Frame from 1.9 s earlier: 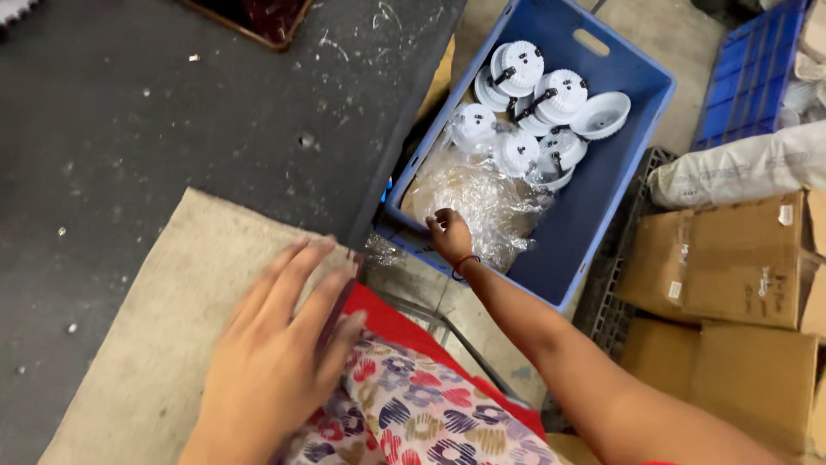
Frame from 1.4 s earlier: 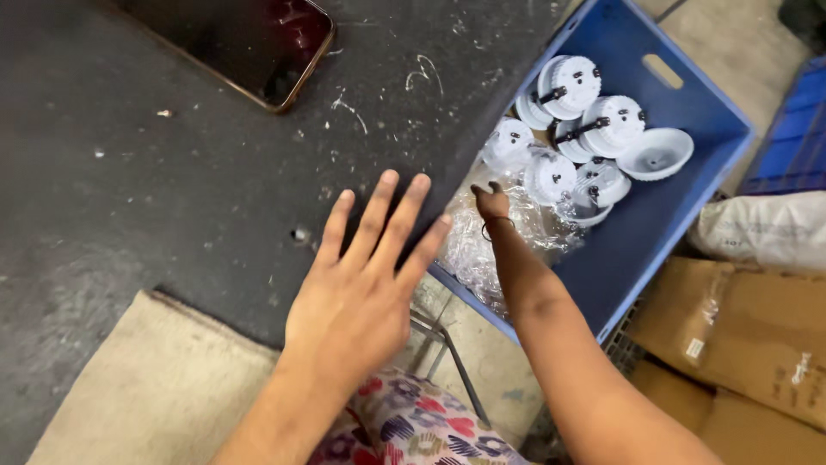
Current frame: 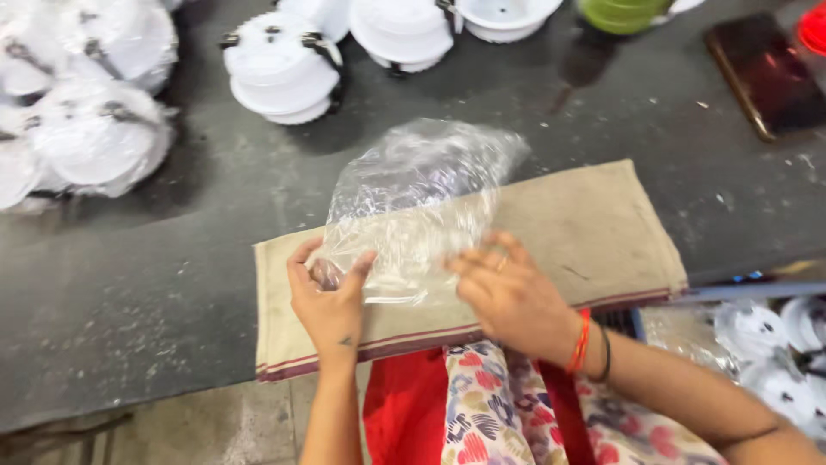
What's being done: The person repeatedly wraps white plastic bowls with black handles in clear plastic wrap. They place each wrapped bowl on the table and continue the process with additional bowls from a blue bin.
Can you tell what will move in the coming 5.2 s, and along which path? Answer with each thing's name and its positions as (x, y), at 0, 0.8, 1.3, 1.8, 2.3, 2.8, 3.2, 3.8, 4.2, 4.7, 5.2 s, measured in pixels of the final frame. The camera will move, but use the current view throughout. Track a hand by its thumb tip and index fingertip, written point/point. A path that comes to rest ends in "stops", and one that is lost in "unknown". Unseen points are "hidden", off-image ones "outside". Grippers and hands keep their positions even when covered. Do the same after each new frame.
clear plastic bag: (416, 207) (373, 188) (411, 211) (420, 228) (360, 191) (338, 188) (334, 186) (353, 198) (372, 189) (435, 208) (422, 217)
white plastic bowl with black handles: (507, 13) (507, 13) (507, 13) (507, 13) (507, 13) (521, 22) (541, 106) (523, 258) (489, 236) (448, 194) (425, 195)
left hand: (365, 256)/(327, 244) (362, 234)/(365, 216) (496, 329)/(505, 299) (385, 232)/(359, 188) (454, 238)/(459, 187) (394, 221)/(402, 185) (396, 194)/(402, 174) (416, 195)/(427, 171) (499, 281)/(500, 230) (422, 289)/(388, 252) (389, 313)/(401, 293)
right hand: (468, 295)/(463, 289) (451, 286)/(434, 274) (390, 212)/(382, 182) (448, 236)/(430, 186) (519, 199)/(511, 191) (507, 60)/(508, 45) (554, 135)/(552, 122) (591, 271)/(555, 252) (544, 263)/(522, 245) (508, 241)/(492, 212) (450, 296)/(454, 246)

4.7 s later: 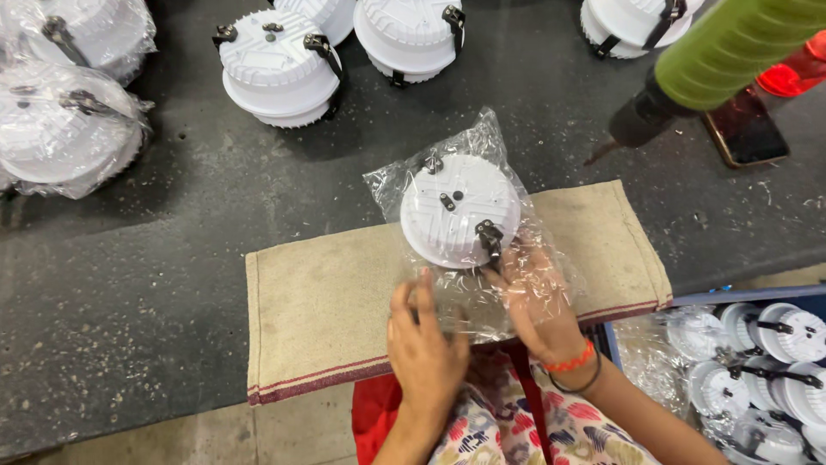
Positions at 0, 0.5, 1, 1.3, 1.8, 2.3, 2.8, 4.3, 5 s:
clear plastic bag: (465, 226) (449, 235) (442, 236) (519, 223) (498, 296) (453, 294) (477, 253) outside outside
white plastic bowl with black handles: (460, 211) (437, 208) (435, 215) (506, 231) (462, 285) (445, 279) (469, 254) outside outside
left hand: (449, 308)/(421, 270) (413, 333)/(429, 313) (418, 279)/(438, 245) (524, 304)/(508, 173) (484, 301)/(453, 233) (456, 274)/(451, 216) (478, 301)/(482, 211) outside (317, 66)/(325, 58)
right hand: (536, 262)/(517, 232) (474, 315)/(483, 265) (509, 273)/(490, 256) (517, 241)/(534, 213) (541, 288)/(502, 285) (519, 320)/(500, 311) (482, 237)/(487, 207) (471, 241)/(469, 234) (476, 227)/(480, 215)

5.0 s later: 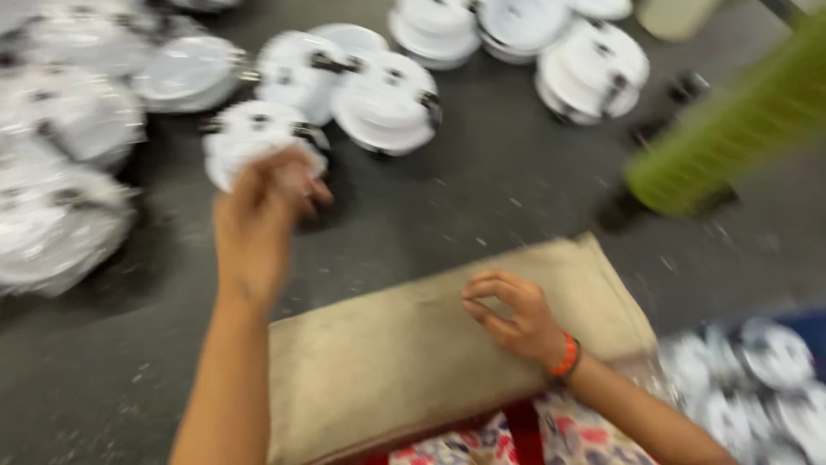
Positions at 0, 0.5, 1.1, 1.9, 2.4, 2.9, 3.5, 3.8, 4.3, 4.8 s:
clear plastic bag: hidden hidden hidden hidden outside (574, 372) (399, 338) (426, 331) (439, 324) (343, 274)
left hand: (297, 179)/(303, 167) (664, 366)/(674, 340) (763, 335)/outside (787, 346)/outside outside/(816, 232) (476, 377)/(492, 368) (491, 444)/(489, 431) outside/(466, 421) (376, 312)/(341, 269) (419, 343)/(426, 289)
right hand: (466, 304)/(469, 293) (644, 384)/(644, 388) (674, 338)/(691, 338) (696, 309)/(715, 304) (814, 383)/outside outside (380, 375)/(368, 302) (340, 327)/(336, 259) (507, 356)/(489, 306) (508, 274)/(496, 276)

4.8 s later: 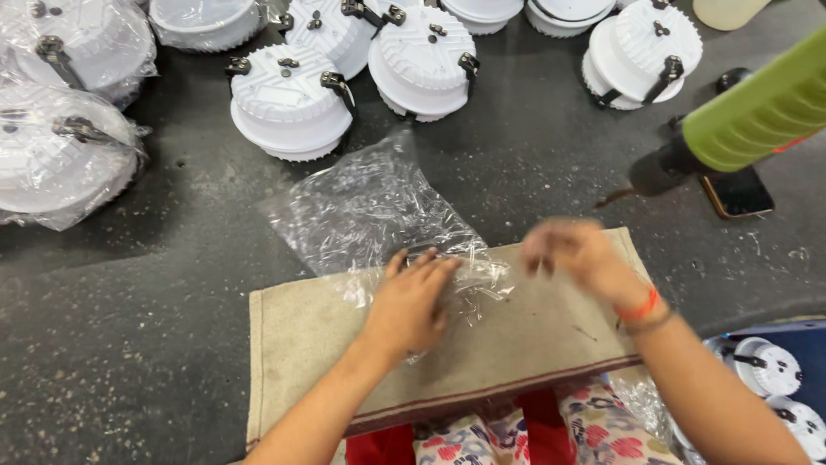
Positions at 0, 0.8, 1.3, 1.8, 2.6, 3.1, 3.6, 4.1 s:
clear plastic bag: (381, 226) (357, 233) (375, 269) (480, 251) (484, 273) (471, 324) (539, 341) (541, 375)
white plastic bowl with black handles: (421, 56) (539, 166) (538, 326) (508, 291) (471, 247) (463, 297) (493, 325) (506, 358)
left hand: (443, 306)/(459, 254) (436, 278)/(440, 246) (466, 271)/(466, 244) (588, 379)/(595, 322) (441, 363)/(449, 350) (363, 446)/(401, 424) (562, 390)/(565, 281) (510, 379)/(503, 316)
right hand: (541, 252)/(528, 254) (578, 162)/(559, 147) (593, 345)/(575, 313) (558, 333)/(540, 294) (476, 304)/(524, 243) (603, 380)/(614, 336) (551, 346)/(541, 295) (590, 366)/(573, 356)

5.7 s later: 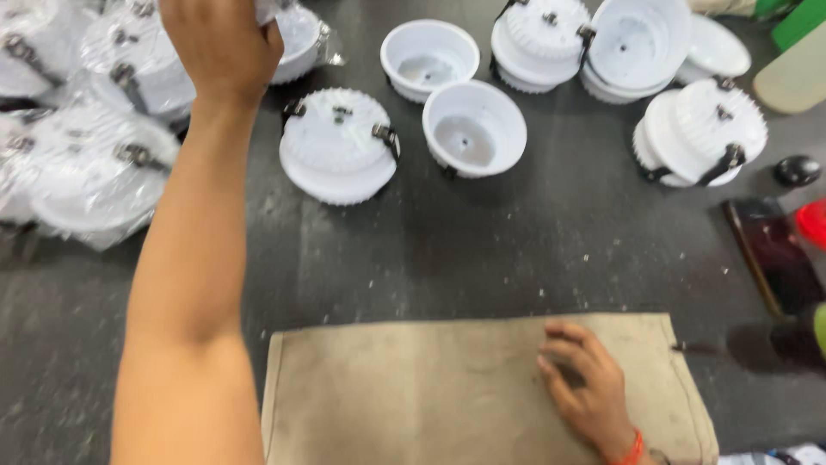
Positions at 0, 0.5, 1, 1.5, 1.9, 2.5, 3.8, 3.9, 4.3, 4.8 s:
clear plastic bag: (265, 10) (277, 21) (295, 73) stops
white plastic bowl with black handles: (258, 6) (271, 20) (292, 70) stops
clear plastic bag: hidden hidden hidden hidden hidden hidden outside (689, 445) (548, 369) (496, 318)
left hand: (267, 25)/outside (295, 72)/(304, 20) (393, 152)/(397, 137) outside/(749, 464) outside outside outside/(772, 428) (613, 402)/(656, 370) outside (454, 322)/(422, 269)
right hand: (548, 365)/(550, 350) (543, 361)/(547, 356) (555, 351)/(557, 343) outside outside (711, 440)/(728, 444) outside outside (440, 341)/(491, 263) (458, 318)/(456, 264)

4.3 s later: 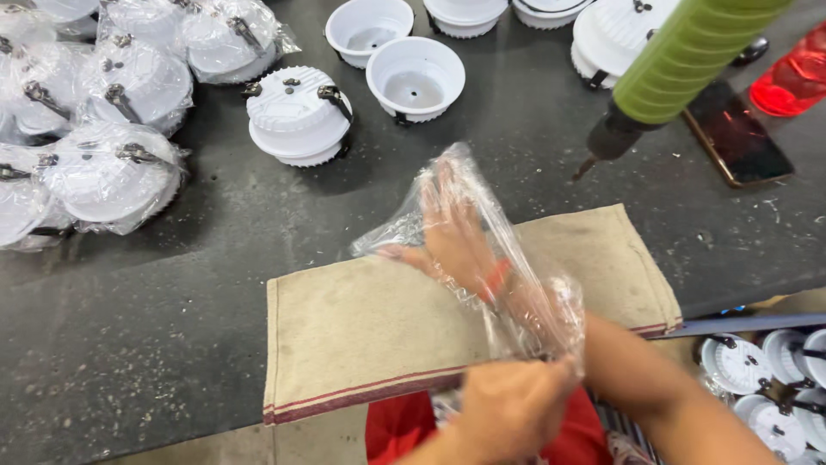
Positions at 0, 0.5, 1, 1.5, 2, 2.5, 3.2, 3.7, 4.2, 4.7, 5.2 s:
clear plastic bag: (478, 258) (449, 237) (432, 241) (418, 244) (410, 210) (454, 186) (488, 177) (413, 174) (513, 181) (481, 243) (457, 252)
white plastic bowl with black handles: (416, 79) (416, 79) (416, 79) (416, 79) (418, 77) (634, 182) (559, 287) (525, 269) (513, 243) (486, 218) (450, 233)
left hand: (542, 367)/(554, 349) (408, 244)/(376, 205) (464, 244)/(457, 201) (497, 315)/(496, 254) (467, 282)/(470, 257) (455, 231)/(463, 211) (512, 238)/(520, 237) (527, 256)/(540, 203) (463, 272)/(458, 240) (439, 320)/(435, 310) (414, 336)/(409, 326)
right hand: (389, 256)/(428, 183) (417, 244)/(409, 197) (458, 330)/(446, 297) (553, 248)/(543, 234) (385, 121)/(397, 97) (675, 196)/(659, 163) (609, 326)/(601, 289) (561, 305)/(553, 271) (559, 280)/(546, 248) (505, 268)/(513, 251) (443, 268)/(478, 200)

